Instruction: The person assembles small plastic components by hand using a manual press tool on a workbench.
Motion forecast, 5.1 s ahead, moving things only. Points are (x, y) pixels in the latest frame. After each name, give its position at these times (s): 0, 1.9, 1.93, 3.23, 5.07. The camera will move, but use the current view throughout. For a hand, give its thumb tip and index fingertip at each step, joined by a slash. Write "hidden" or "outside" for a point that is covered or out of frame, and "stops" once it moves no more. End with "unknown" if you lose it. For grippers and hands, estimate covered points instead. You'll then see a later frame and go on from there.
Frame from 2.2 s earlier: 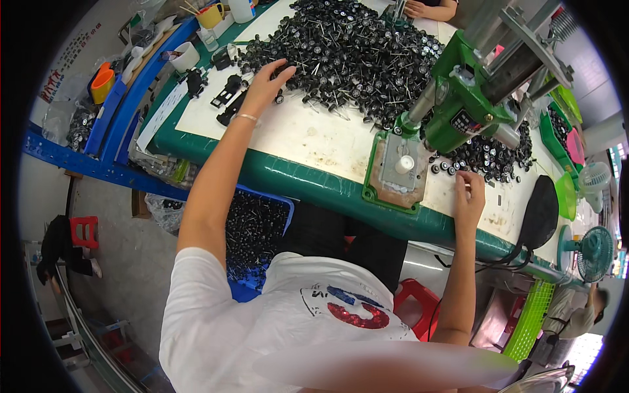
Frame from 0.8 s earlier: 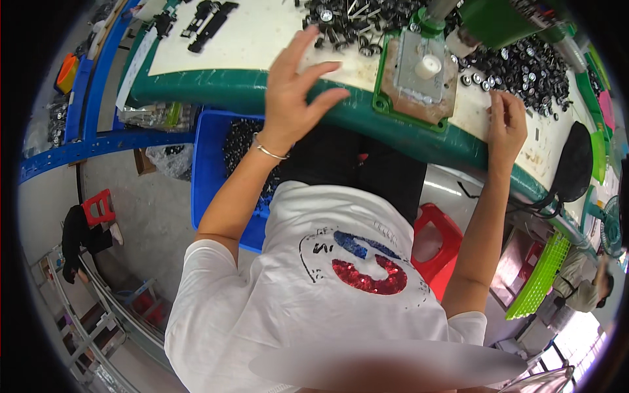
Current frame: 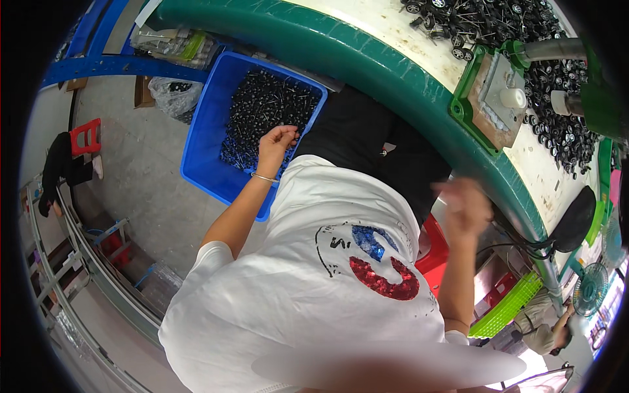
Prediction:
metal axle with black wheel: (294, 136) (416, 139) (420, 139) (508, 65) (516, 90)
left hand: (291, 131)/(295, 128) (422, 158)/(441, 135) (427, 158)/(446, 135) (516, 77)/(517, 69) (524, 100)/(530, 87)
right hand: (456, 188)/(450, 184) (449, 143)/(434, 135) (452, 146)/(438, 136) (510, 106)/(516, 94) unknown

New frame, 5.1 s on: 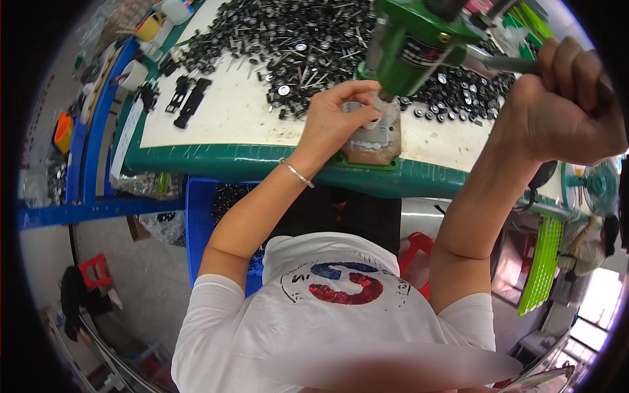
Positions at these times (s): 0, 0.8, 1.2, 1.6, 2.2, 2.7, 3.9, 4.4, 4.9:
metal press lever: (521, 66) (499, 29) (493, 22) (493, 22) (493, 22) (493, 22) (493, 22) (490, 19) (497, 32)
metal axle with black wheel: (377, 104) (267, 117) (246, 108) (255, 110) (316, 106) (307, 122) (337, 112) (337, 107) (350, 100)
metal axle with black wheel: hidden hidden hidden (276, 88) (350, 99) (336, 109) (373, 105) (372, 99) (382, 103)
small black toy wheel: hidden hidden (417, 109) (419, 110) (376, 115) hidden hidden (372, 117) (372, 117)
left hand: (377, 111)/(379, 96) (288, 116)/(280, 112) (270, 96)/(268, 90) (282, 98)/(271, 79) (351, 114)/(350, 97) (336, 125)/(333, 117) (371, 115)/(370, 107) (368, 113)/(366, 105) (377, 106)/(377, 98)

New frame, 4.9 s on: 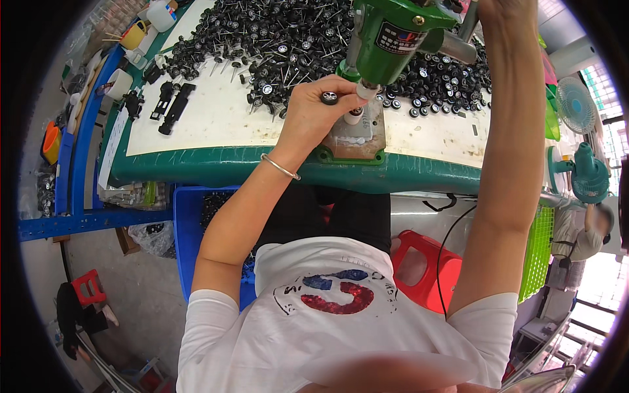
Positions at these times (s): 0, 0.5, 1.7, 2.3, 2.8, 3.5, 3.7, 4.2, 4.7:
metal press lever: (470, 20) (478, 30) (462, 9) stops
metal axle with black wheel: (329, 97) (322, 102) (315, 97) (238, 108) (228, 114) (237, 112) (240, 109) (228, 117) (323, 102)
metal axle with black wheel: (362, 98) (356, 100) (338, 82) hidden hidden hidden hidden (237, 110) (335, 99)
metal axle with black wheel: hidden hidden hidden hidden hidden hidden hidden (254, 97) (357, 99)
small black toy wheel: hidden hidden hidden hidden (385, 96) (349, 110) (351, 107) (352, 110) hidden
left hand: (357, 102)/(356, 94) (355, 105)/(354, 99) (344, 91)/(344, 77) (256, 110)/(249, 103) (246, 113)/(240, 106) (248, 109)/(243, 99) (249, 107)/(243, 107) (257, 108)/(256, 105) (357, 104)/(354, 97)

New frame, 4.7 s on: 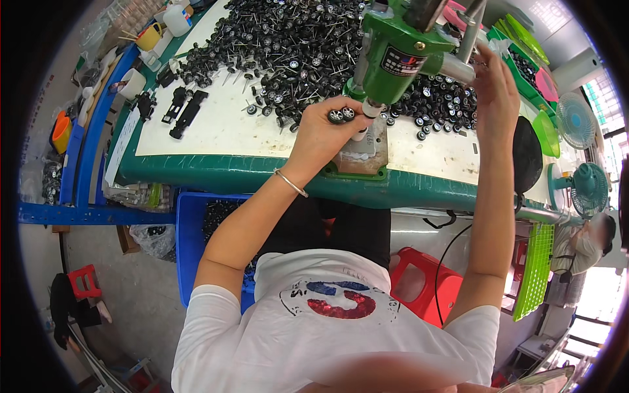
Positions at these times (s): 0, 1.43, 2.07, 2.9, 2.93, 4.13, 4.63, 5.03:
metal press lever: (470, 34) hidden (472, 33) (465, 47) (465, 47) (465, 47) (475, 41) (485, 49)
metal axle with black wheel: (335, 116) (334, 120) (291, 108) (219, 115) (220, 114) (320, 112) stops
metal axle with black wheel: (347, 114) (347, 118) (301, 103) (224, 118) (224, 118) (332, 119) (337, 112) (334, 116)
metal axle with black wheel: (368, 115) (368, 119) (322, 95) hidden hidden (348, 114) stops
metal axle with black wheel: hidden hidden hidden (241, 110) (242, 108) (365, 114) (370, 115) (365, 119)
small black toy wheel: hidden hidden hidden (424, 128) (426, 129) (362, 128) stops
left hand: (367, 120)/(365, 114) (366, 125)/(362, 111) (323, 105)/(324, 95) (237, 113)/(232, 107) (237, 112)/(233, 106) (364, 122)/(364, 114) stops

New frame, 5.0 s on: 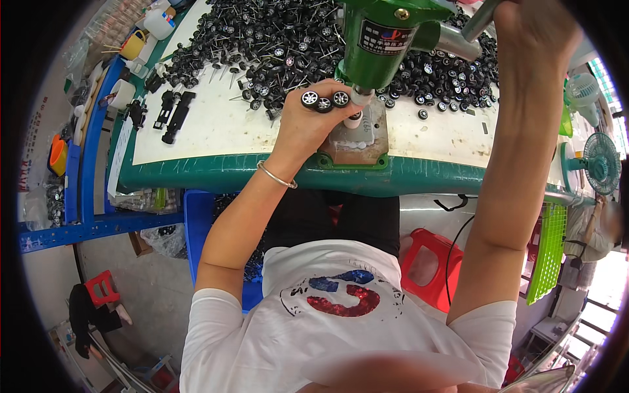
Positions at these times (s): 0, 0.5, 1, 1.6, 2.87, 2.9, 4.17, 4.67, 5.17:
metal press lever: (487, 10) hidden outside (465, 3) (465, 3) (465, 3) (465, 3) (471, 8) hidden
metal axle with black wheel: (310, 98) (310, 102) (253, 103) (238, 100) (254, 116) (261, 114) (311, 82) (308, 87) (308, 89)
metal axle with black wheel: (323, 105) (324, 107) hidden hidden (268, 123) (275, 122) (323, 95) (320, 100) (320, 102)
metal axle with black wheel: (340, 98) (340, 100) hidden hidden (280, 116) (287, 115) (339, 93) (336, 97) (336, 100)
metal axle with black wheel: hidden hidden hidden hidden (305, 107) (314, 107) (361, 102) stops
small black toy wheel: (423, 114) (423, 114) (423, 114) (422, 109) (354, 112) stops
left hand: (359, 108)/(356, 100) (359, 108)/(356, 93) (291, 85)/(284, 83) (254, 102)/(247, 98) (303, 118)/(303, 110) (308, 118)/(308, 109) (360, 107)/(357, 99) (357, 109)/(352, 100) (356, 113)/(353, 102)

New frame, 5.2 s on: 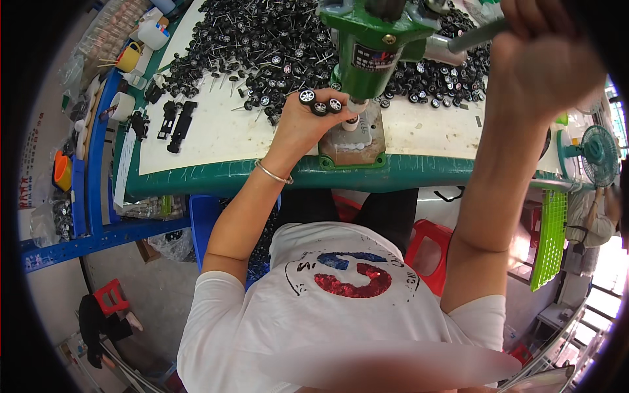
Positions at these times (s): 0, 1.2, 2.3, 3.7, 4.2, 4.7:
metal press lever: (482, 34) (463, 23) (463, 23) hidden hidden (484, 40)
metal axle with black wheel: hidden hidden (300, 110) (352, 109) stops
left hand: (354, 117)/(350, 106) (212, 225)/(208, 209) (294, 117)/(295, 106) (357, 112)/(354, 107) (356, 113)/(352, 110) (353, 116)/(350, 100)

